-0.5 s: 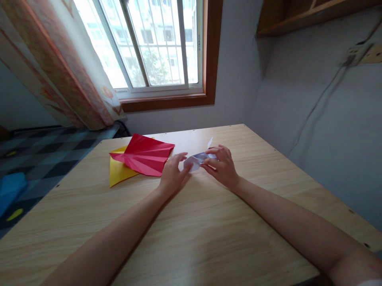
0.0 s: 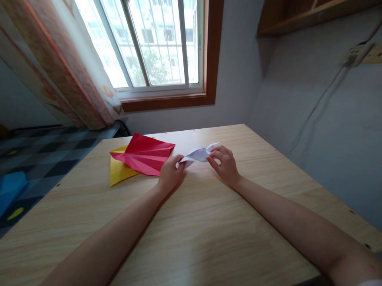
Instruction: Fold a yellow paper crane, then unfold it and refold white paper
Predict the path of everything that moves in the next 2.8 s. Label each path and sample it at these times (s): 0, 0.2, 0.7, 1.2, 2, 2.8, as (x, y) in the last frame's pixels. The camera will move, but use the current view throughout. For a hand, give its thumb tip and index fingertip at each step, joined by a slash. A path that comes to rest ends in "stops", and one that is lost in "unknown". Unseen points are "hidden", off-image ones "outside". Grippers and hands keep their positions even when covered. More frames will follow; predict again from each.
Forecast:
left hand: (184, 162)/(186, 162) (182, 162)/(186, 159) (181, 161)/(185, 156) (175, 157)/(179, 152) (181, 158)/(181, 153) (182, 161)/(187, 156)
right hand: (207, 157)/(209, 159) (207, 157)/(210, 156) (214, 152)/(212, 150) (220, 147)/(218, 147) (217, 153)/(211, 152) (215, 150)/(217, 154)

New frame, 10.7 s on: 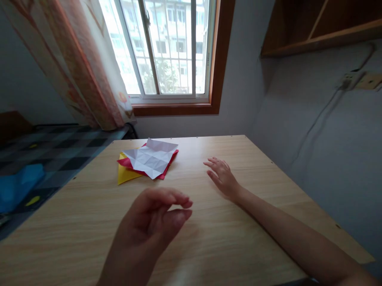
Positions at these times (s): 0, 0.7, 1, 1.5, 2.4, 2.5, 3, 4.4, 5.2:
left hand: (172, 217)/(166, 208) (243, 255)/(230, 256) unknown

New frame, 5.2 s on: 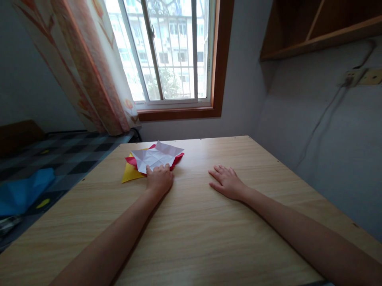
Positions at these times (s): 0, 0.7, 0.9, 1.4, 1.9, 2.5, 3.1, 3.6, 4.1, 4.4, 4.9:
white origami paper: (157, 156) (187, 159) (204, 173) (205, 173) (209, 180) (206, 176) (207, 171) (207, 172) (208, 173) (208, 173) (208, 176)
left hand: (170, 172)/(168, 169) (188, 185)/(198, 173) (201, 200)/(211, 192) (203, 202)/(211, 195) (191, 179)/(189, 169) (188, 176)/(188, 172) (187, 174)/(187, 170) (184, 174)/(185, 168) stops
right hand: (210, 184)/(209, 173) (215, 169)/(211, 168) (225, 159)/(217, 161) (224, 173)/(222, 159) (226, 172)/(224, 163) (222, 170)/(219, 171) (224, 168)/(221, 168) stops

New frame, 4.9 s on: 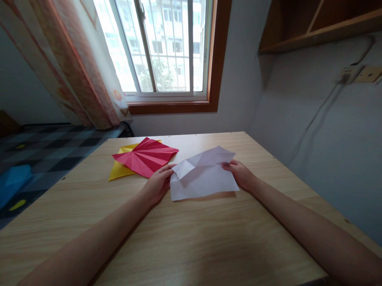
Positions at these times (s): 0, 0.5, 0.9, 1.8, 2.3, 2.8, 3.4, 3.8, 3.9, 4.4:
white origami paper: (203, 174) (203, 180) (202, 182) (199, 182) (198, 180) (200, 173) (199, 171) (197, 170) stops
left hand: (176, 172)/(178, 166) (173, 172)/(175, 168) (180, 172)/(175, 169) (179, 172)/(173, 170) (176, 170)/(174, 168) (184, 174)/(183, 171) (183, 173)/(182, 173) (180, 171)/(179, 171) stops
right hand: (221, 166)/(218, 165) (223, 171)/(218, 166) (221, 170)/(216, 166) (216, 174)/(214, 164) (217, 172)/(221, 169) (220, 168)/(224, 166) (219, 165)/(220, 164) (220, 166)/(215, 166) (219, 167)/(214, 169) (218, 178)/(212, 171)

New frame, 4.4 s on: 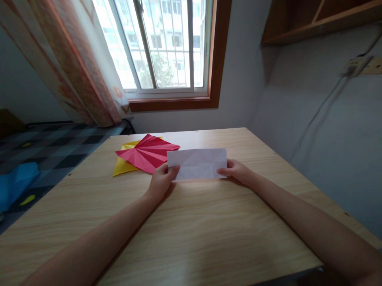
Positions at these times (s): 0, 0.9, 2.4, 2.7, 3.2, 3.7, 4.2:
white origami paper: (198, 164) (198, 163) (199, 159) (200, 160) (199, 159) (199, 157) (198, 156)
left hand: (181, 166)/(181, 167) (182, 166)/(181, 165) (185, 169)/(182, 169) (185, 169)/(182, 170) (185, 169)/(182, 170) (180, 163)/(179, 164) (188, 172)/(186, 170)
right hand: (219, 173)/(213, 166) (219, 167)/(216, 166) (220, 165)/(217, 163) (220, 166)/(217, 163) (220, 165)/(218, 162) stops

